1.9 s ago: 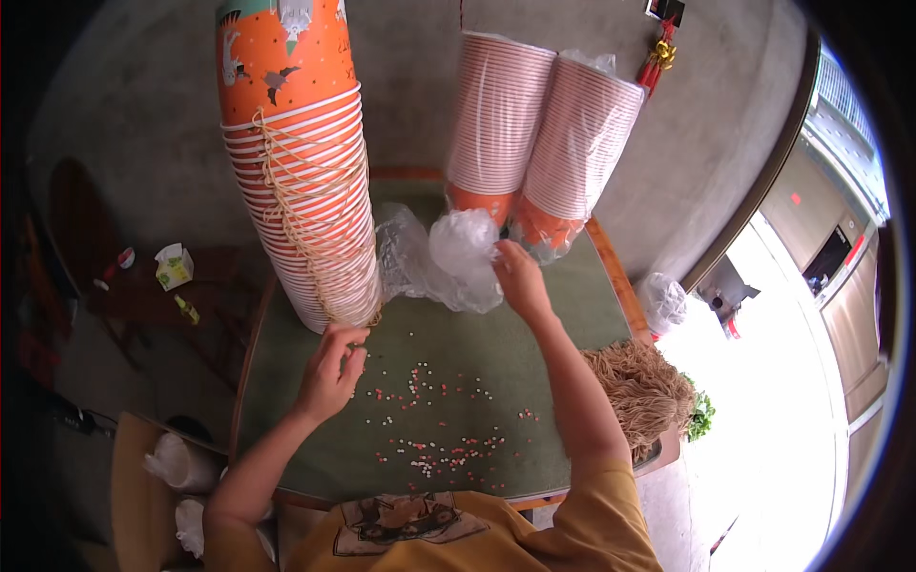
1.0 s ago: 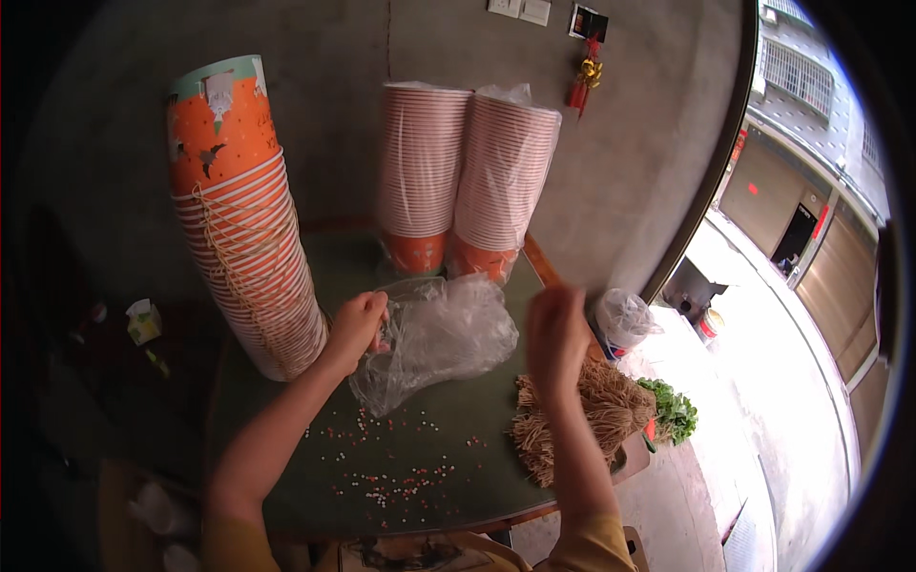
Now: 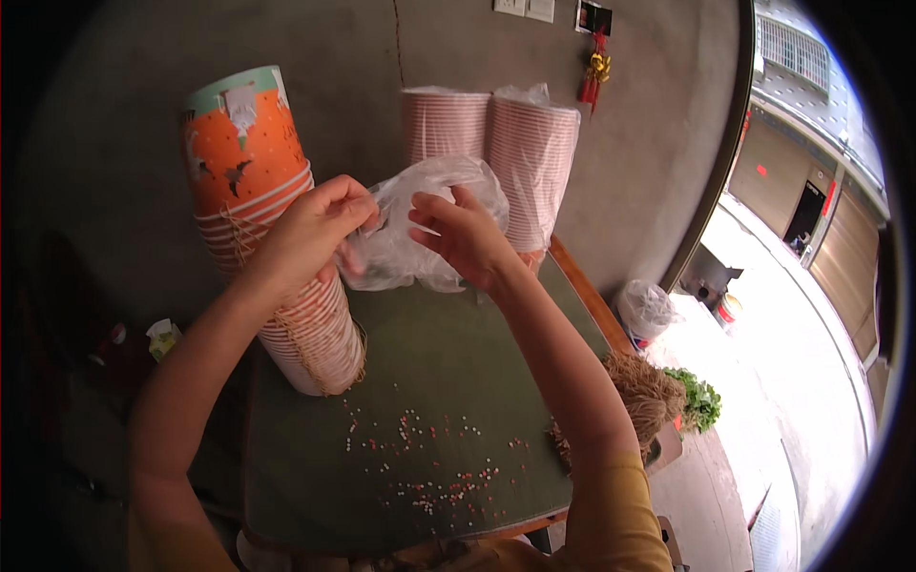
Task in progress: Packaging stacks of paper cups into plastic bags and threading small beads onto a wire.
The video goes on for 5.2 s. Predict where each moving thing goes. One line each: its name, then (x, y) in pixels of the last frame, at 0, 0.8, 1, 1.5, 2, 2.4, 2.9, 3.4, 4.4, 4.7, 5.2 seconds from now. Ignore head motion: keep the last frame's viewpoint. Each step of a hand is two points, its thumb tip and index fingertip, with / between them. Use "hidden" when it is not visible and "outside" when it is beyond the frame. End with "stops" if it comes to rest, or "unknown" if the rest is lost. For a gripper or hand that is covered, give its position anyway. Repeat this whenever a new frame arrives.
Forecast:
stack of orange paper cups with twine handles: (269, 229) (269, 229) (269, 229) (269, 229) (269, 229) (269, 229) (269, 229) (269, 229) (269, 229) (269, 229) (279, 259)
clear plastic bag: (418, 229) (415, 223) (413, 125) (301, 60) (240, 80) (246, 142) (261, 152) (264, 178) (284, 229) (270, 233) (275, 229)
left hand: (368, 202)/(369, 216) (348, 173)/(368, 179) (313, 21)/(333, 15) (205, 56)/(224, 47) (154, 123)/(167, 111) (185, 212)/(187, 200) (206, 206)/(207, 188) (219, 275)/(218, 269) (269, 385)/(275, 371) (191, 253)/(191, 223) (296, 372)/(266, 334)
right hand: (427, 198)/(421, 193) (473, 142)/(466, 148) (496, 23)/(490, 38) (343, 64)/(330, 93) (306, 80)/(314, 101) (320, 177)/(312, 163) (328, 188)/(325, 175) (347, 251)/(340, 240) (388, 358)/(379, 350) (345, 213)/(353, 175) (354, 324)/(349, 300)

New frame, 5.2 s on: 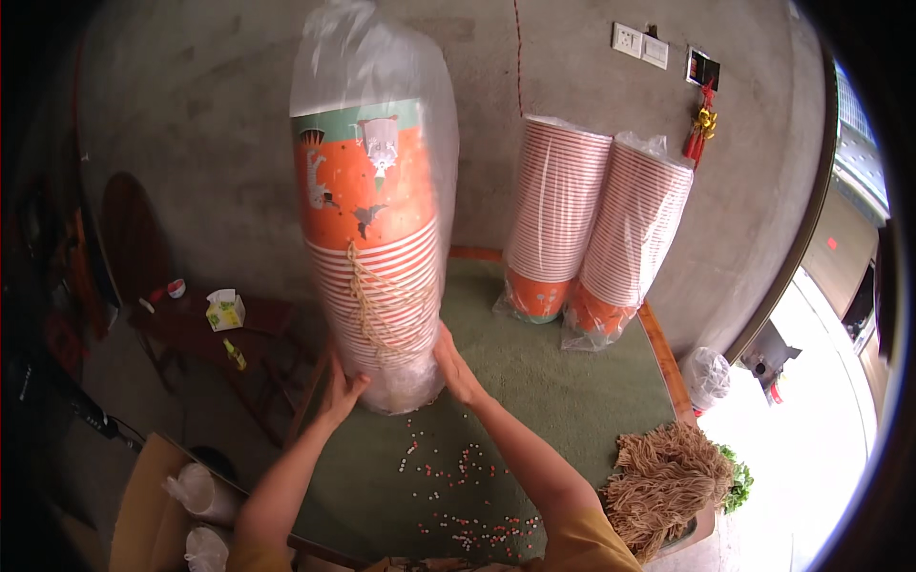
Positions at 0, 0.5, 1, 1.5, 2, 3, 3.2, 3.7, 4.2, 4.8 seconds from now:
stack of orange paper cups with twine handles: (374, 260) (375, 263) (379, 258) (448, 306) (474, 360) (489, 377) (487, 375) (479, 366) (491, 393) (509, 478)
clear plastic bag: (375, 229) (369, 238) (375, 244) (445, 305) (469, 358) (486, 373) (485, 373) (479, 368) (483, 414) (485, 511)
left hand: (367, 379)/(341, 332) (307, 309)/(307, 264) (333, 343)/(353, 323) (384, 308)/(410, 311) (421, 350)/(433, 355) (454, 438)/(467, 437) (471, 427)/(487, 421) (444, 432)/(449, 416) (405, 513)/(431, 489) outside
right hand: (439, 343)/(437, 316) (457, 283)/(451, 260) (448, 329)/(434, 324) (485, 312)/(478, 325) (514, 351)/(496, 380) (521, 428)/(530, 396) (524, 425)/(534, 393) (536, 444)/(533, 420) (538, 520)/(530, 501) outside

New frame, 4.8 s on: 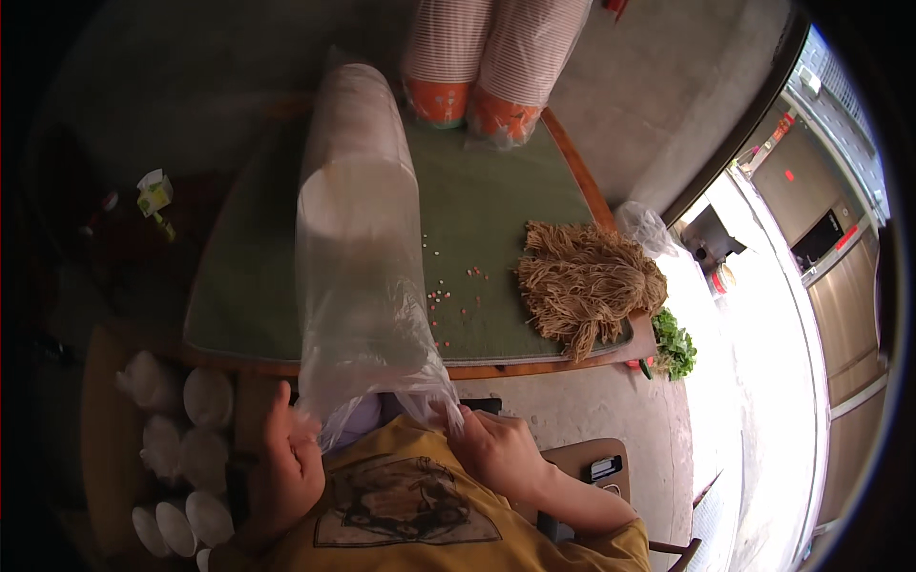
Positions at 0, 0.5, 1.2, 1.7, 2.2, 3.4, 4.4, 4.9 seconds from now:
stack of orange paper cups with twine handles: (358, 149) (359, 167) (359, 167) (359, 167) (359, 167) (330, 129) (335, 114) (347, 119)
clear plastic bag: (362, 243) (380, 253) (371, 248) (355, 243) (347, 225) (338, 189) (347, 189) (347, 184)
left hand: (303, 436)/(289, 391) (367, 441)/(343, 370) (334, 413)/(329, 396) (341, 410)/(334, 361) (386, 417)/(399, 405) (362, 237)/(374, 254) (357, 301)/(342, 276) (363, 242)/(369, 264)
right hand: (452, 437)/(455, 419) (453, 432)/(462, 431) (427, 382)/(431, 380) (409, 402)/(407, 407) (397, 467)/(394, 447) (348, 283)/(352, 280) (345, 252)/(344, 266) (350, 276)/(345, 269)

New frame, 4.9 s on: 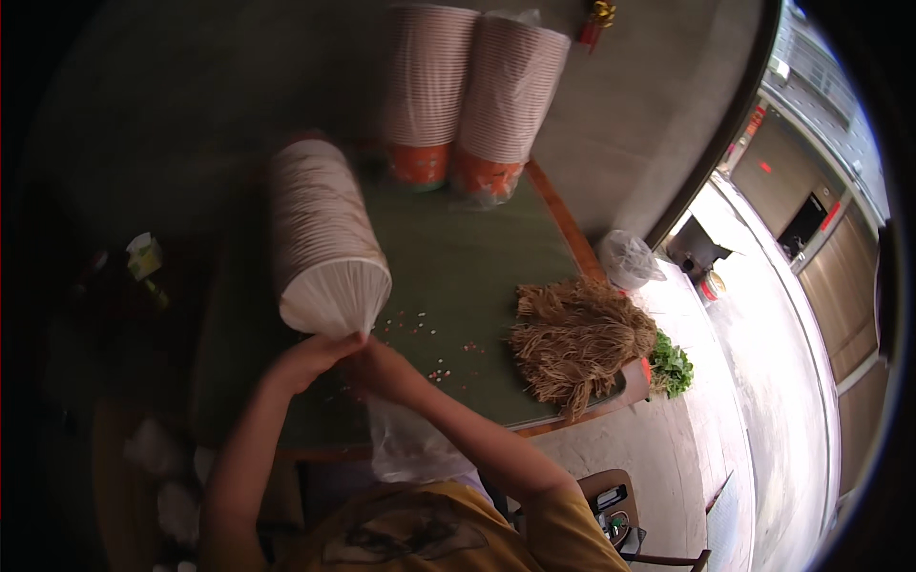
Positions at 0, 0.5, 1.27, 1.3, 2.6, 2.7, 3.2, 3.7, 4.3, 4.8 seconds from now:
stack of orange paper cups with twine handles: (328, 235) (331, 244) (319, 269) (319, 270) (361, 246) (344, 238) (333, 223) (336, 219) (338, 236) (335, 234)
clear plastic bag: (334, 269) (336, 278) (328, 276) (328, 276) (337, 257) (330, 253) (326, 235) (331, 230) (326, 248) (320, 247)
left hand: (357, 332)/(364, 345) (363, 310)/(368, 331) (361, 307)/(363, 329) (360, 308)/(363, 330) (321, 336)/(318, 335) (281, 345)/(283, 344) (323, 329)/(324, 325) (320, 324)/(317, 315) (306, 328)/(310, 311) (290, 328)/(292, 304)
right hand: (347, 361)/(342, 353) (353, 409)/(345, 419) (390, 414)/(394, 396) (385, 419)/(390, 409) (308, 375)/(304, 355) (246, 375)/(239, 355) (252, 361)/(251, 351) (265, 332)/(254, 323) (309, 320)/(317, 309) (315, 300)/(317, 302)

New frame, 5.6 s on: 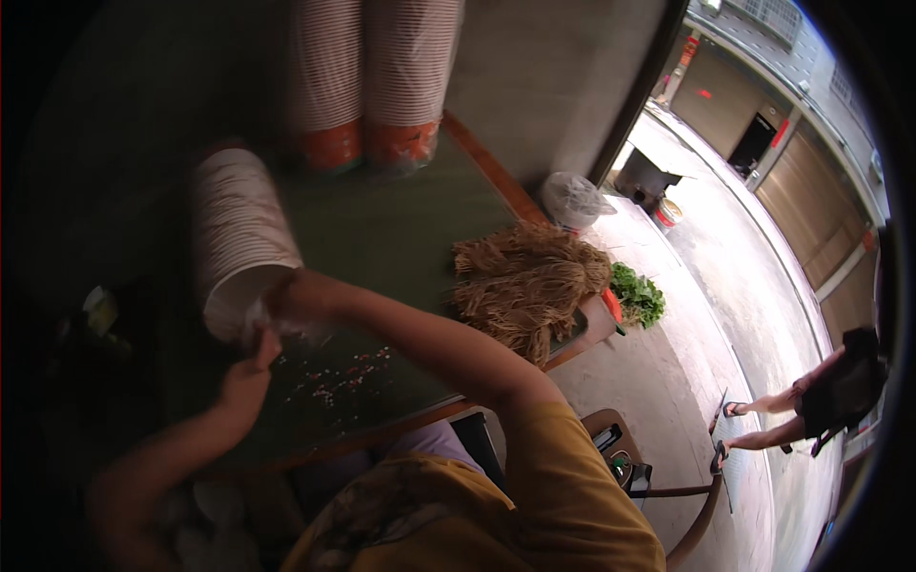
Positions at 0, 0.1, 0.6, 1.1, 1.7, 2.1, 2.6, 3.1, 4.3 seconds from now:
stack of orange paper cups with twine handles: (246, 240) (247, 239) (236, 244) (237, 243) (251, 239) (239, 246) (234, 247) (226, 253) (212, 268)
clear plastic bag: (249, 257) (251, 256) (243, 260) (244, 260) (257, 256) (248, 264) (243, 264) (235, 271) (220, 284)
left hand: (246, 355)/(257, 329) (253, 354)/(256, 331) (258, 336)/(273, 353) (237, 326)/(267, 331) (229, 319)/(278, 308) (224, 335)/(281, 307) (237, 341)/(284, 310) (255, 360)/(275, 331) (308, 381)/(297, 389)
right hand: (277, 315)/(270, 313) (286, 316)/(277, 309) (273, 306)/(276, 314) (283, 312)/(284, 324) (303, 355)/(312, 344) (285, 357)/(286, 335) (283, 329)/(292, 317) (280, 328)/(289, 322) (268, 360)/(255, 369)

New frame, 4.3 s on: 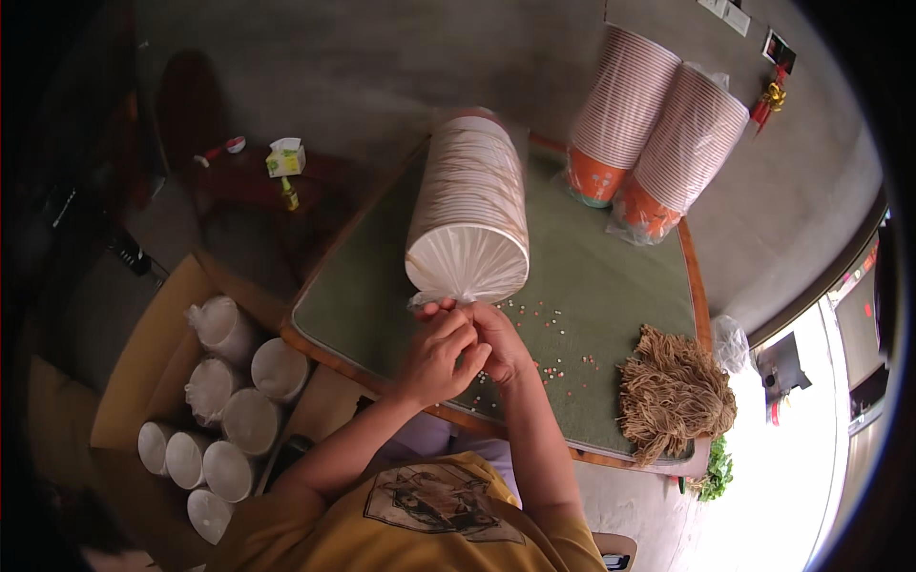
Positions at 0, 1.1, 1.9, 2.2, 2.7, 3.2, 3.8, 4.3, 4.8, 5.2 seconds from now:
stack of orange paper cups with twine handles: (469, 203) (474, 213) (477, 212) (478, 209) (437, 204) (428, 196) (448, 200) (434, 196) (404, 200) (350, 204)
clear plastic bag: (468, 220) (472, 231) (474, 227) (475, 224) (438, 204) (431, 196) (449, 200) (435, 197) (406, 199) (352, 202)
left hand: (485, 348)/(469, 348) (484, 386)/(471, 382) (489, 395)/(483, 386) (494, 397)/(483, 386) (408, 267)/(395, 258) (431, 260)/(414, 230) (377, 254)/(339, 225) (350, 243)/(348, 222) (307, 249)/(317, 242) (261, 287)/(259, 270)
right hand: (460, 307)/(442, 306) (461, 323)/(456, 336) (462, 316)/(454, 333) (464, 322)/(458, 339) (523, 264)/(513, 264) (448, 249)/(480, 226) (460, 279)/(489, 233) (433, 268)/(477, 222) (405, 264)/(435, 200) (337, 272)/(352, 216)

